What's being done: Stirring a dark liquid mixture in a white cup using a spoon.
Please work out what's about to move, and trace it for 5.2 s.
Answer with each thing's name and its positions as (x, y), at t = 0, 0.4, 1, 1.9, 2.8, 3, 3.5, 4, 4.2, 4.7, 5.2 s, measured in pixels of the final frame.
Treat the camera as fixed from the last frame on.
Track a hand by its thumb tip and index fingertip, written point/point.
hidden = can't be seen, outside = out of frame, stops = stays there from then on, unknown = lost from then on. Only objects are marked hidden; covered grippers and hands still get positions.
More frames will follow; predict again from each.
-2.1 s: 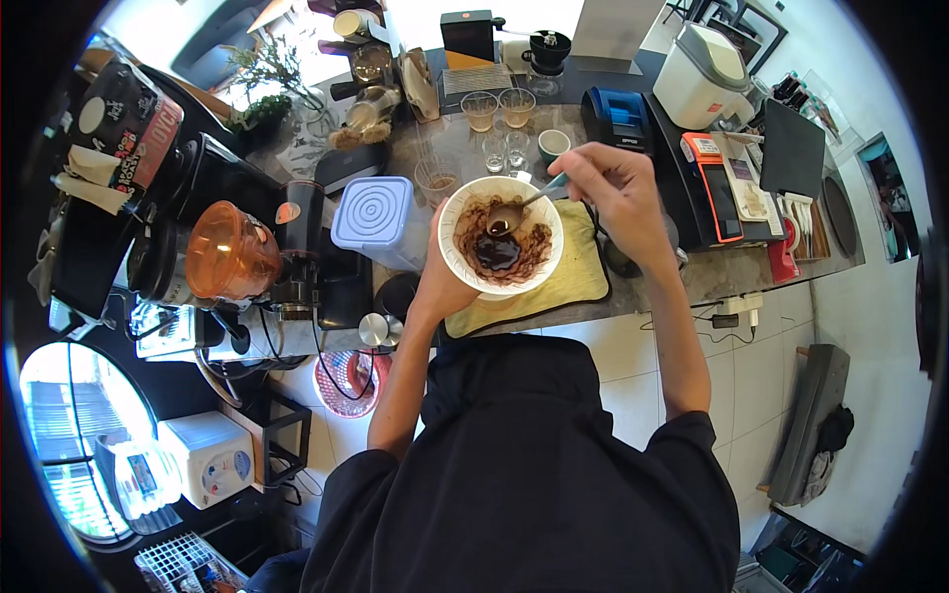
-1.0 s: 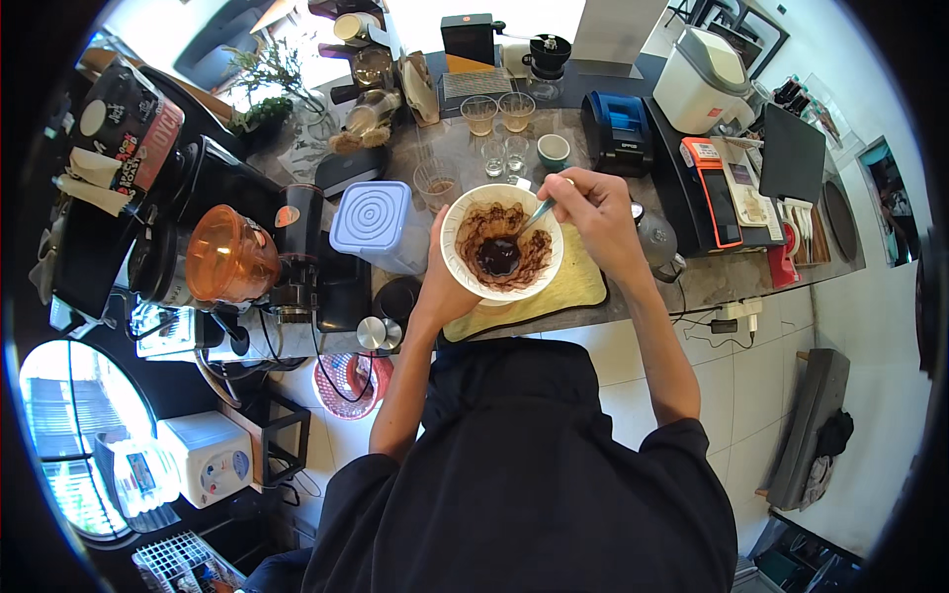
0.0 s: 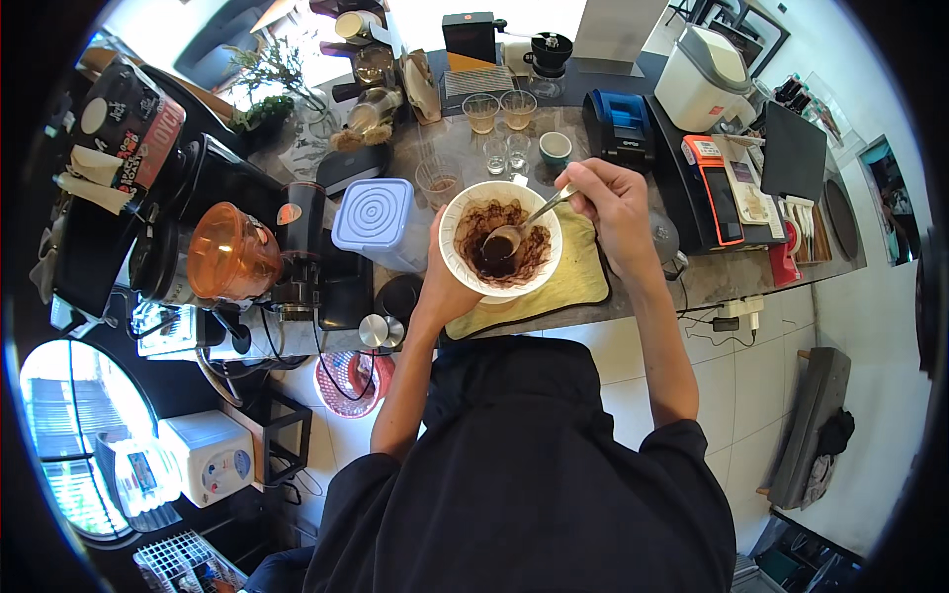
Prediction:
white dripper cup with paper filter: (500, 239) (500, 240) (494, 237) (490, 237) (492, 240) (496, 239) (491, 244) (479, 246) (473, 245) (462, 241) (467, 232)
metal spoon: (534, 216) (530, 212) (530, 207) (530, 209) (527, 212) (530, 221) (536, 211) (526, 230) (528, 221) (510, 224) (498, 231)
left hand: (514, 279)/(468, 208) (512, 281)/(473, 208) (512, 277)/(467, 208) (507, 277)/(459, 209) (508, 279)/(466, 212) (510, 281)/(477, 216) (507, 283)/(473, 222) (492, 284)/(471, 236) (486, 282)/(465, 235) (492, 272)/(473, 233) (497, 269)/(484, 221)
right hand: (567, 170)/(554, 189) (555, 175)/(547, 191) (566, 160)/(553, 179) (558, 170)/(547, 190) (552, 180)/(544, 192) (550, 191)/(540, 207) (568, 171)/(554, 190) (551, 198)/(539, 213) (563, 188)/(547, 201) (523, 196)/(522, 204) (492, 205)/(501, 203)

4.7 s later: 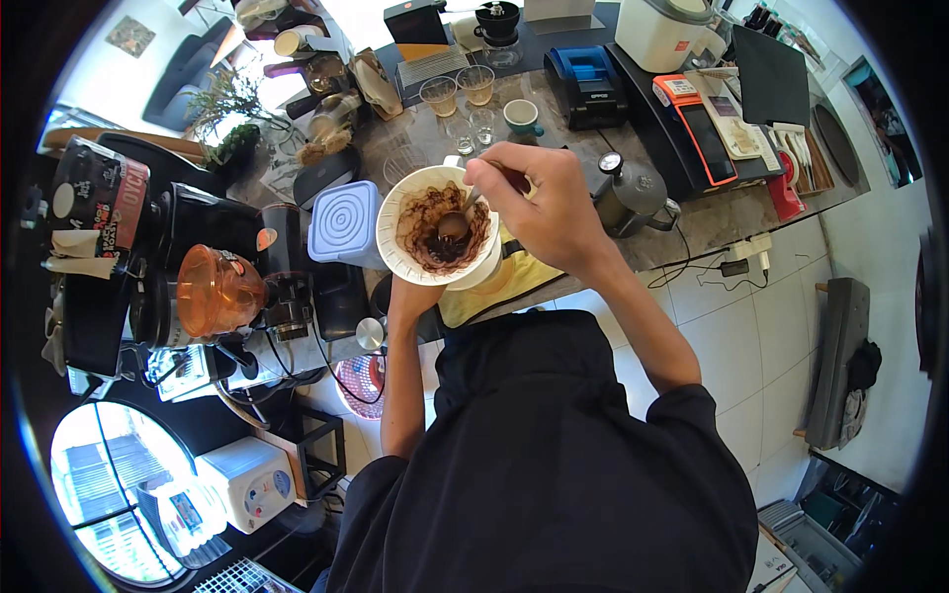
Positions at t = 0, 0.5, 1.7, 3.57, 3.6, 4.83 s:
metal spoon: (469, 205) (455, 214) (451, 203) (451, 213) (449, 213) (455, 208)
right hand: (475, 173)/(478, 181) (441, 189)/(454, 184) (442, 181)/(455, 177) (442, 194)/(455, 188) (441, 195)/(455, 190) (444, 190)/(454, 180)

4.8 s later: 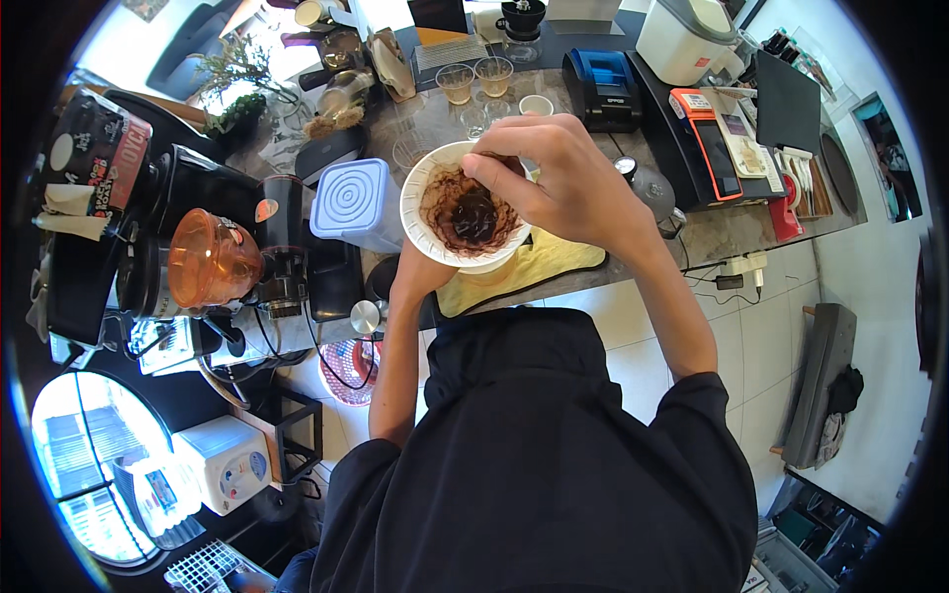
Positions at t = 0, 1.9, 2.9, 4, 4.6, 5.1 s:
white dripper cup with paper filter: (464, 208) (455, 209) (464, 212) (490, 256) (502, 259) (497, 262)
metal spoon: (477, 193) (472, 192) (484, 189) (511, 236) (525, 234) (514, 232)
left hand: (485, 239)/(463, 190) (481, 244)/(458, 192) (482, 246)/(455, 196) (504, 279)/(462, 230) (507, 270)/(491, 236) (502, 265)/(490, 238)
right hand: (469, 174)/(478, 165) (473, 172)/(481, 167) (497, 159)/(499, 160) (531, 222)/(527, 226) (546, 219)/(538, 225) (538, 219)/(534, 227)

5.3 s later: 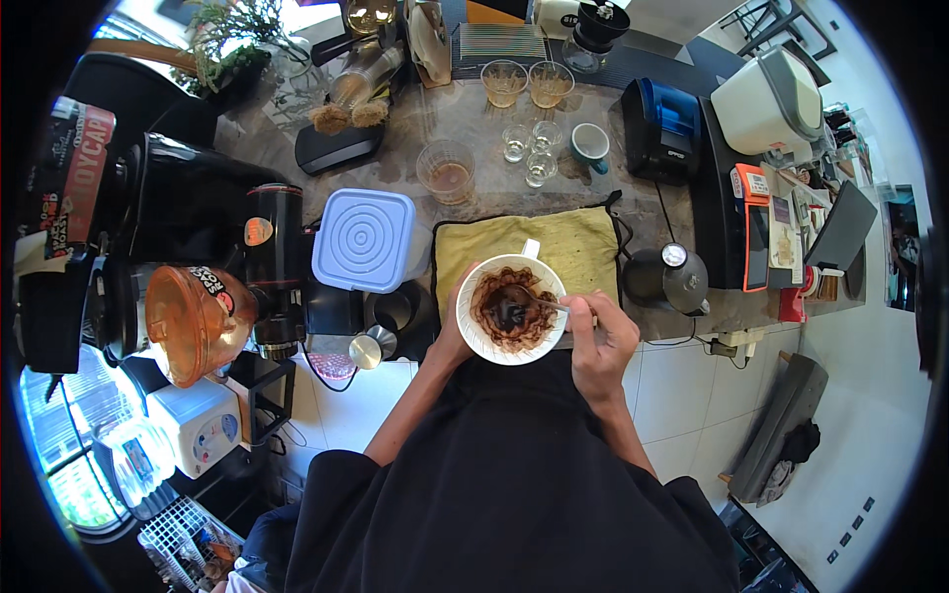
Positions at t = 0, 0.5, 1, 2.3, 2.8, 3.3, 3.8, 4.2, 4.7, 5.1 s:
left hand: (514, 311)/(508, 275) (506, 304)/(506, 274) (505, 309)/(502, 273) (510, 308)/(507, 276) (494, 299)/(502, 273) (512, 314)/(507, 278) stops
right hand: (571, 302)/(565, 304) (564, 302)/(559, 302) (564, 301)/(558, 302) (565, 303)/(559, 304) (568, 301)/(563, 303) (581, 299)/(572, 299) (590, 295)/(577, 298) (569, 299)/(561, 299) (562, 304)/(556, 303) (581, 300)/(572, 302)

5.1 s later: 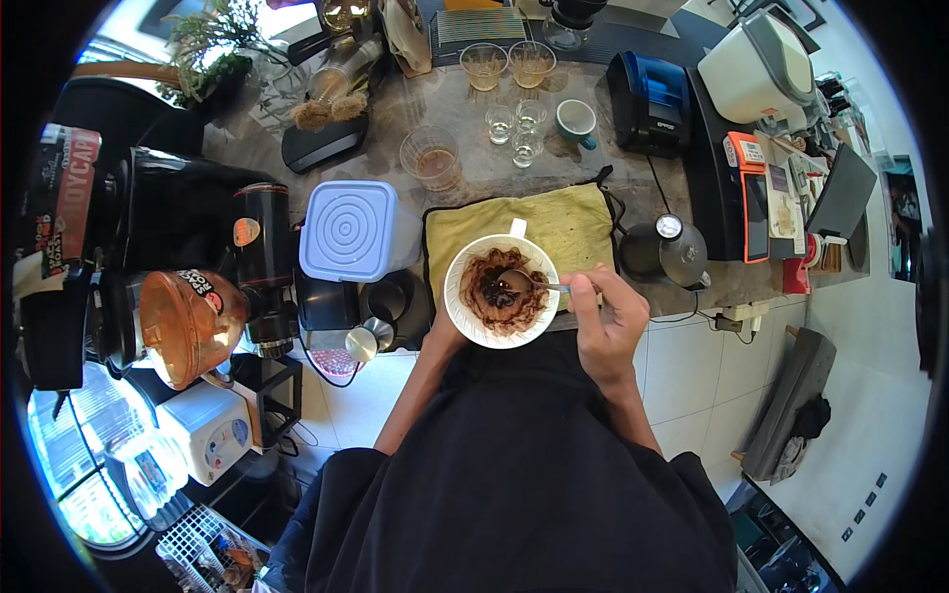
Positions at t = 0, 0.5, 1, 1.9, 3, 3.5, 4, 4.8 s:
metal spoon: (546, 286) (544, 289) (545, 289) (534, 293) (530, 284) (529, 287) (525, 288) (534, 278)
right hand: (575, 278)/(566, 280) (576, 278)/(564, 281) (577, 277)/(563, 278) (541, 298)/(552, 287) (533, 282)/(545, 278) (538, 285)/(549, 282) (535, 287)/(545, 278) (553, 287)/(552, 275)

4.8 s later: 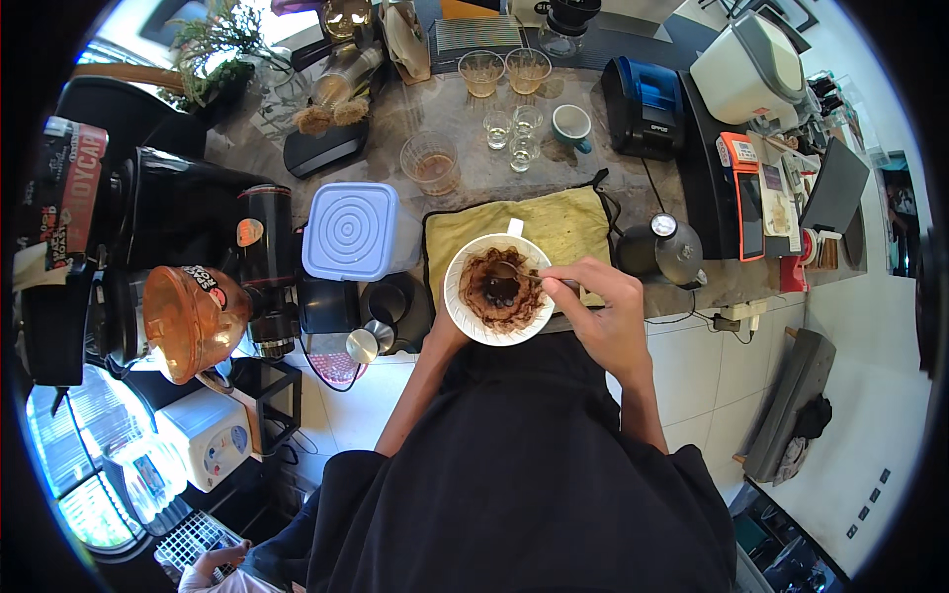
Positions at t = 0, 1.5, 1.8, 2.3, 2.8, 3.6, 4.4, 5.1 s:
white dripper cup with paper filter: (500, 289) (475, 244) (476, 245) (478, 248) (489, 255) hidden (486, 247) (489, 248)
left hand: (506, 294)/(500, 259) (493, 293)/(477, 223) stops
right hand: (549, 284)/(548, 273) (550, 248)/(553, 244) (548, 245)/(551, 246) (553, 242)/(552, 241) (562, 239)/(553, 237) (563, 242)/(551, 245) (564, 228)/(555, 234) (571, 227)/(556, 235)

